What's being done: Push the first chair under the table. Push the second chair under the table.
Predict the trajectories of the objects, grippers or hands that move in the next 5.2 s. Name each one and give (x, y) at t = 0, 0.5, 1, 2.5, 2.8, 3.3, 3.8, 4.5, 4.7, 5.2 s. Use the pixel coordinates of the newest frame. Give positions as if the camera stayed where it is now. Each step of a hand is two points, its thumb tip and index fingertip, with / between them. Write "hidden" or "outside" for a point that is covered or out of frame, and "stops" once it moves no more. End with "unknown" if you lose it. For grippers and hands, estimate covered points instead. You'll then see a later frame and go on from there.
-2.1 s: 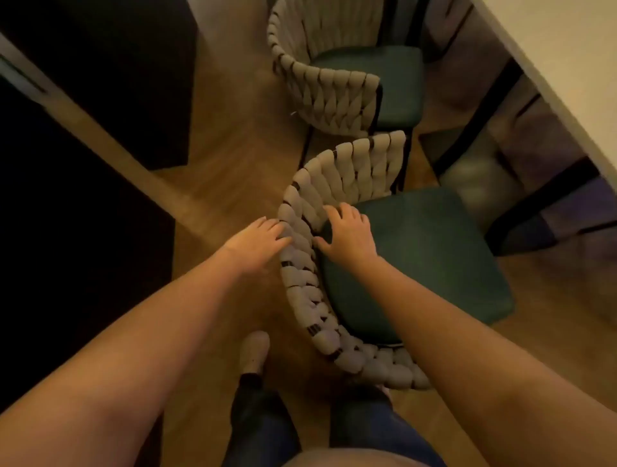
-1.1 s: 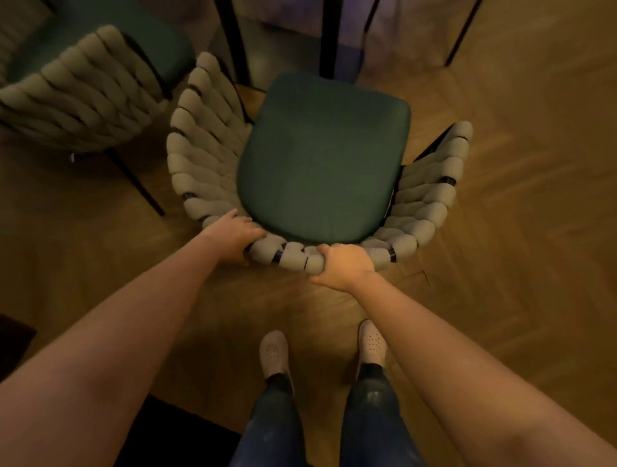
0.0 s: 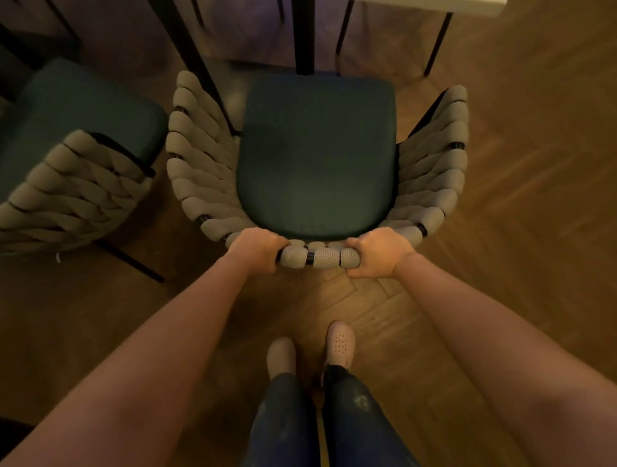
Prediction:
woven-back chair with green seat: (316, 162) (312, 148) (309, 145) (296, 114) (295, 122) (294, 104) (291, 83) stops
left hand: (282, 259)/(293, 242) (282, 247)/(281, 222) (210, 191)/(180, 192) (256, 226)/(249, 190) (235, 221)/(252, 196) (238, 178)/(252, 162) (230, 145)/(245, 131) (183, 151)/(176, 104) (93, 209)/(65, 164) outside
right hand: (344, 265)/(348, 250) (326, 250)/(341, 237) (402, 201)/(432, 177) (358, 196)/(402, 179) (319, 241)/(316, 206) (331, 191)/(320, 177) (319, 150)/(309, 139) (238, 152)/(248, 123) (136, 164)/(142, 123) outside

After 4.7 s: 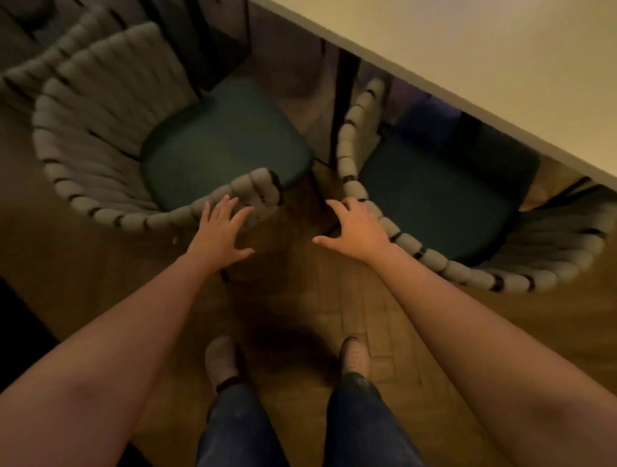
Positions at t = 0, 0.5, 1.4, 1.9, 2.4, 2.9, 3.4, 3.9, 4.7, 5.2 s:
woven-back chair with green seat: (212, 152) (212, 152) (212, 153) (216, 152) (230, 131) (227, 123) (232, 128) (247, 124) (244, 125) (261, 110)
left hand: (253, 249)/(250, 203) (45, 258)/(46, 203) (55, 185)/(84, 150) (66, 168)/(85, 170) (111, 152)/(125, 154) (106, 151)/(128, 144) (94, 78)/(85, 92) (112, 92)/(107, 97) (127, 158)/(154, 141) (149, 116)/(170, 112)
right hand: (314, 238)/(328, 199) (122, 234)/(150, 193) (75, 213)/(126, 206) (95, 207)/(105, 198) (152, 181)/(155, 175) (130, 152)/(161, 160) (204, 169)/(230, 186) (240, 151)/(263, 161) (138, 150)/(182, 156) (192, 148)/(205, 146)

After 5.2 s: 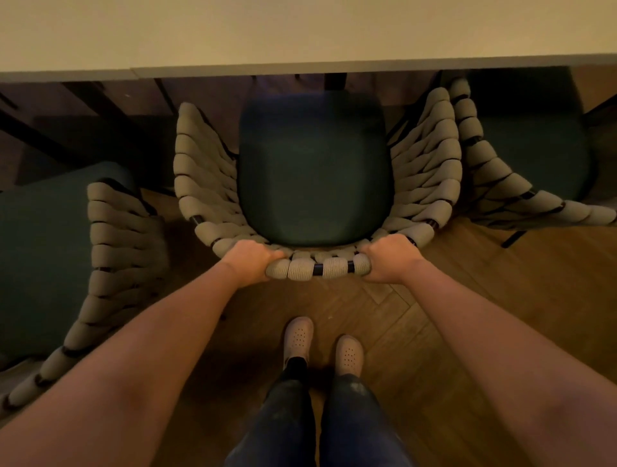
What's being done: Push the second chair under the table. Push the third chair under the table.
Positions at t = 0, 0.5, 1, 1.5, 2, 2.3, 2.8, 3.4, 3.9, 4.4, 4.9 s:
woven-back chair with green seat: (314, 175) (316, 150) (316, 150) (303, 150) stops
woven-back chair with green seat: (43, 270) (43, 270) (43, 270) (43, 270) (43, 270) (45, 272) (54, 266) (86, 220) (88, 214) (96, 214) (111, 190)
left hand: (280, 268)/(291, 247) (275, 229)/(289, 208) (272, 242)/(279, 205) (126, 351)/(93, 308) outside outside outside outside outside outside outside
right hand: (358, 268)/(361, 255) (349, 233)/(353, 223) (341, 244)/(345, 218) (163, 327)/(142, 279) (32, 422)/(18, 366) (19, 407)/(2, 365) (43, 386)/(52, 377) (46, 333)/(54, 325) (52, 327)/(61, 317) (54, 326)/(58, 318) (59, 293)/(64, 282)

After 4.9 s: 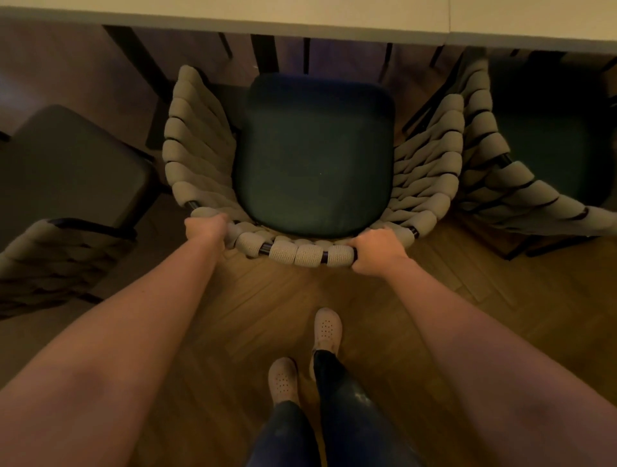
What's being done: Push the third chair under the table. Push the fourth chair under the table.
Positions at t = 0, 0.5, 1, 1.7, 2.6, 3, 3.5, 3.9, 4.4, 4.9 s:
woven-back chair with green seat: (314, 162) (321, 144) (317, 119) (310, 120) (270, 120) stops
woven-back chair with olive-gray seat: (53, 193) (53, 193) (53, 193) (53, 193) (53, 193) (53, 193) (41, 200) (37, 203) (36, 190) (31, 164)
left hand: (227, 215)/(199, 221) (236, 189)/(210, 195) (243, 161)/(217, 167) (235, 161)/(216, 167) outside outside outside outside outside outside
right hand: (348, 261)/(346, 251) (354, 232)/(349, 221) (362, 193)/(358, 186) (351, 196)/(345, 185) outside/(0, 250) outside outside outside outside outside

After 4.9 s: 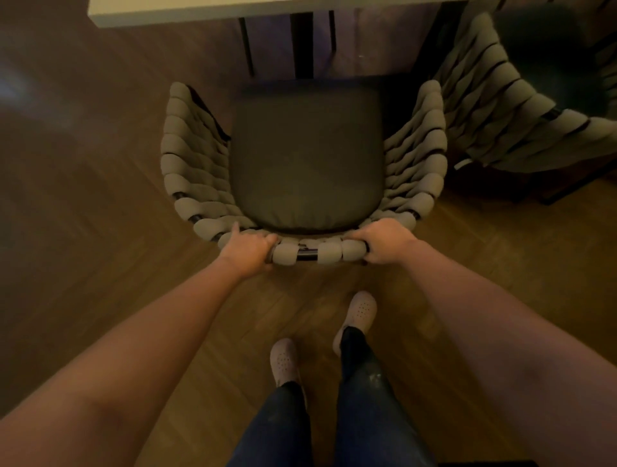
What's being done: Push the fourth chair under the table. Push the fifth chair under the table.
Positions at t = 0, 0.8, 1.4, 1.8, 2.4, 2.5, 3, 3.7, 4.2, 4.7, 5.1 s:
woven-back chair with olive-gray seat: (307, 162) (309, 155) (307, 139) (315, 121) (322, 120) (322, 120) (323, 111) (330, 90) (328, 97) stops
left hand: (270, 261)/(276, 238) (221, 210)/(184, 188) (197, 192)/(169, 203) (222, 183)/(187, 187) (291, 192)/(254, 164) (328, 235)/(311, 196) (292, 206)/(312, 192) (304, 164)/(321, 153) (278, 134)/(263, 112) (56, 81)/(37, 53) outside
right hand: (356, 253)/(340, 237) (410, 187)/(444, 159) (413, 167)/(443, 149) (428, 140)/(456, 120) (406, 176)/(433, 150) (374, 194)/(386, 181) (389, 195)/(380, 192) (396, 163)/(386, 156) (294, 147)/(303, 114) (71, 83)/(95, 44) (16, 9)/outside

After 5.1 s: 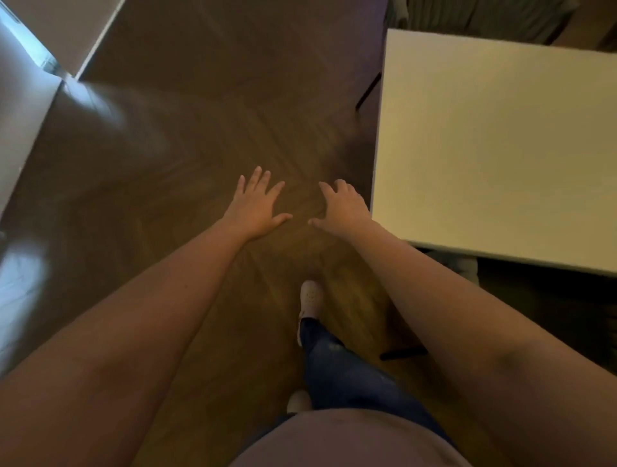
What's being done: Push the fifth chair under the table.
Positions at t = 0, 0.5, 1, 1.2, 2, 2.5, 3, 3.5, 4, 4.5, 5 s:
woven-back chair with green seat: (472, 24) (472, 24) (472, 24) (472, 24) (472, 24) (472, 24) (459, 30) (469, 44) (483, 60) (491, 67) (496, 65)
left hand: (290, 211)/(280, 177) (295, 69)/(304, 29) outside outside outside outside outside outside outside outside outside
right hand: (308, 219)/(323, 180) (336, 79)/(357, 53) outside outside outside outside outside outside outside outside outside

